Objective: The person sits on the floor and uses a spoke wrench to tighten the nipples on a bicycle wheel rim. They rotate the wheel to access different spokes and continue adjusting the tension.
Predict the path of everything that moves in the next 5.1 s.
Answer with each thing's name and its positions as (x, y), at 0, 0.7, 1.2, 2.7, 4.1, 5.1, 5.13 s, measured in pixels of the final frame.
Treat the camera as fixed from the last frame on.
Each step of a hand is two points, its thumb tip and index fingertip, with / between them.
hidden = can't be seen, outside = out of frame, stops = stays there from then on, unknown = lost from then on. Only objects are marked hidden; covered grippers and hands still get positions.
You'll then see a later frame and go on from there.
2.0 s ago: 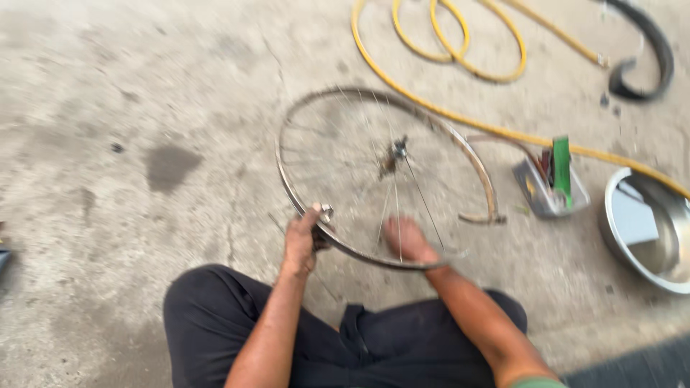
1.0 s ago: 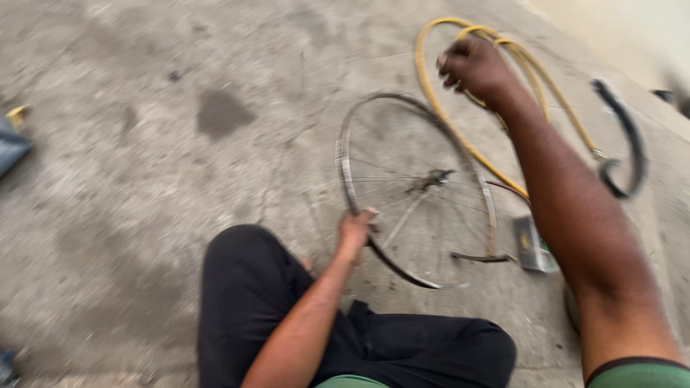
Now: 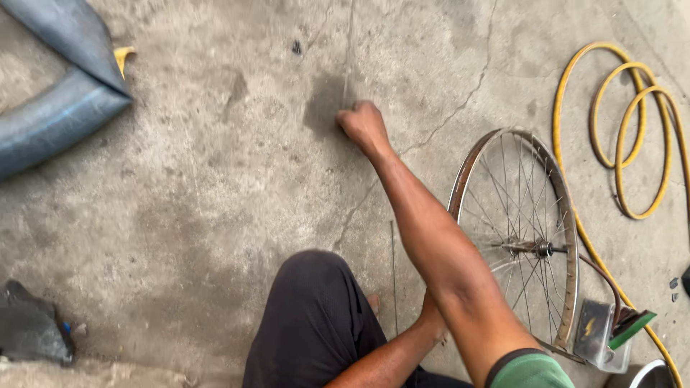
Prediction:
broken spoked bicycle wheel: (515, 246) (516, 254) (532, 258) (513, 264) (516, 243) stops
round metal spoke wrench: hidden hidden hidden (429, 293) (431, 277) (425, 272) (427, 273)
left hand: (474, 283)/(463, 275) (466, 285)/(455, 284) (471, 272)/(458, 275) (431, 282)/(416, 264) (431, 268)/(420, 263) (424, 260)/(419, 261) (428, 260)/(420, 258)
right hand: (345, 118)/(350, 118) (538, 58)/(549, 51) (500, 237)/(501, 243) (443, 283)/(432, 296) (438, 280)/(435, 262) (436, 276)/(435, 261) (436, 272)/(436, 260)

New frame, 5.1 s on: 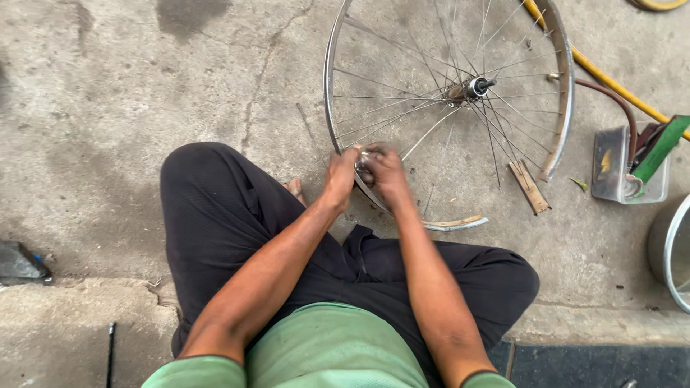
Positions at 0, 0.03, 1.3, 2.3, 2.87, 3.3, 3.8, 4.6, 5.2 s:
broken spoked bicycle wheel: (453, 95) (453, 96) (458, 103) (461, 119) (460, 126) (454, 122) (450, 119) (467, 107) (466, 122)
round metal spoke wrench: (362, 161) (364, 161) (378, 167) (381, 184) (382, 182) (377, 185) (374, 182) (381, 171) (383, 183)
left hand: (357, 149)/(360, 154) (357, 147)/(359, 151) (372, 165)/(359, 156) (373, 184)/(360, 176) (369, 182)/(354, 175) (368, 182)/(352, 177) (370, 183)/(350, 163) (214, 102)/(307, 70) (359, 169)/(346, 133)
right hand: (366, 159)/(370, 147) (366, 156)/(371, 146) (387, 166)/(384, 159) (387, 172)/(381, 173) (386, 173)/(379, 173) (389, 183)/(377, 176) (377, 170)/(374, 174) (377, 161)/(376, 166) (391, 174)/(384, 172)

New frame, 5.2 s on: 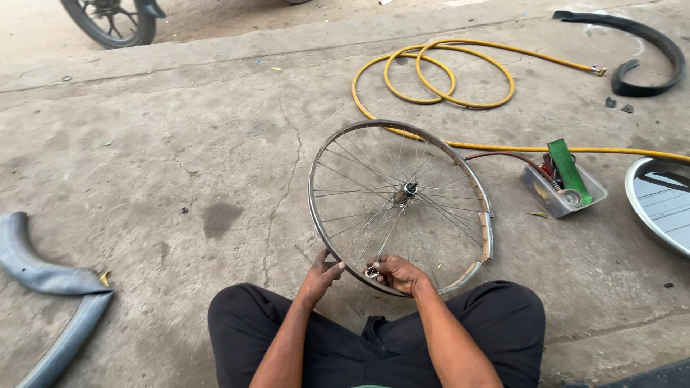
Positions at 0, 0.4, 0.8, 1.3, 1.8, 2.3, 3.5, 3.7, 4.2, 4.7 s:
left hand: (343, 264)/(330, 248) (350, 264)/(338, 251) (356, 266)/(327, 241) (358, 266)/(326, 239) (357, 267)/(326, 231) (357, 263)/(325, 229) (355, 273)/(331, 237) (352, 272)/(328, 236) (349, 274)/(330, 248) (347, 269)/(338, 260)

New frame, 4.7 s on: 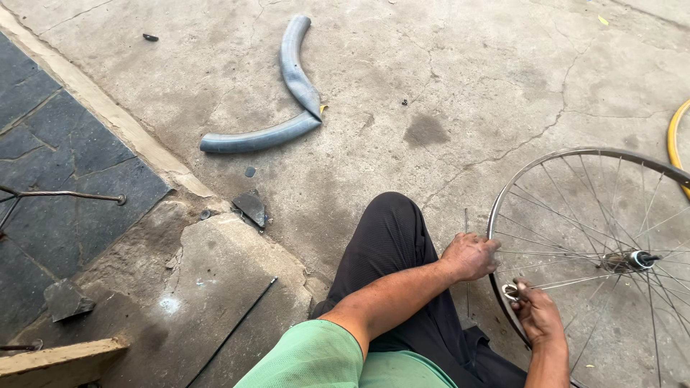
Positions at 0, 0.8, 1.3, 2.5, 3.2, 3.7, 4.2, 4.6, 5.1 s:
broken spoked bicycle wheel: (620, 269) (624, 283) (617, 261) (629, 266) stops
left hand: (498, 268)/(496, 252) (493, 279)/(488, 262) (492, 269)/(494, 249) (498, 270)/(500, 251) (499, 273)/(501, 254) (500, 274)/(499, 254) (499, 292)/(503, 260) stops
right hand: (519, 285)/(513, 278) (518, 287)/(515, 279) (516, 286)/(516, 273) (525, 288)/(522, 274) (522, 283)/(520, 274) (514, 287)/(515, 286) (519, 291)/(511, 287) (517, 276)/(509, 292) (527, 289)/(524, 280)

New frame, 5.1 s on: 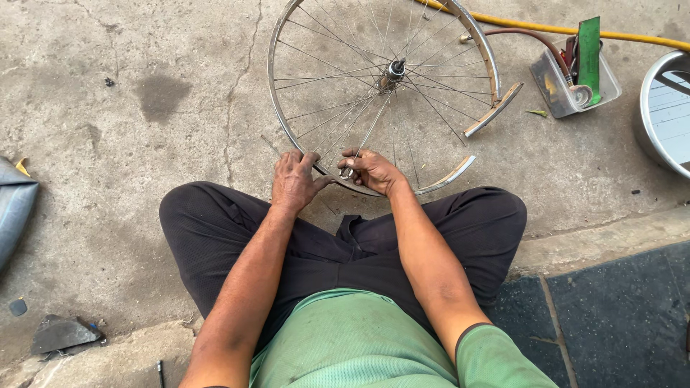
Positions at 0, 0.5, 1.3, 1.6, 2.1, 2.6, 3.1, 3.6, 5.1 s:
right hand: (349, 161)/(345, 154) (348, 162)/(342, 152) (345, 160)/(344, 154) (343, 159)/(345, 160) (337, 163)/(342, 170) (342, 166)/(352, 170) (345, 164)/(349, 167) stops

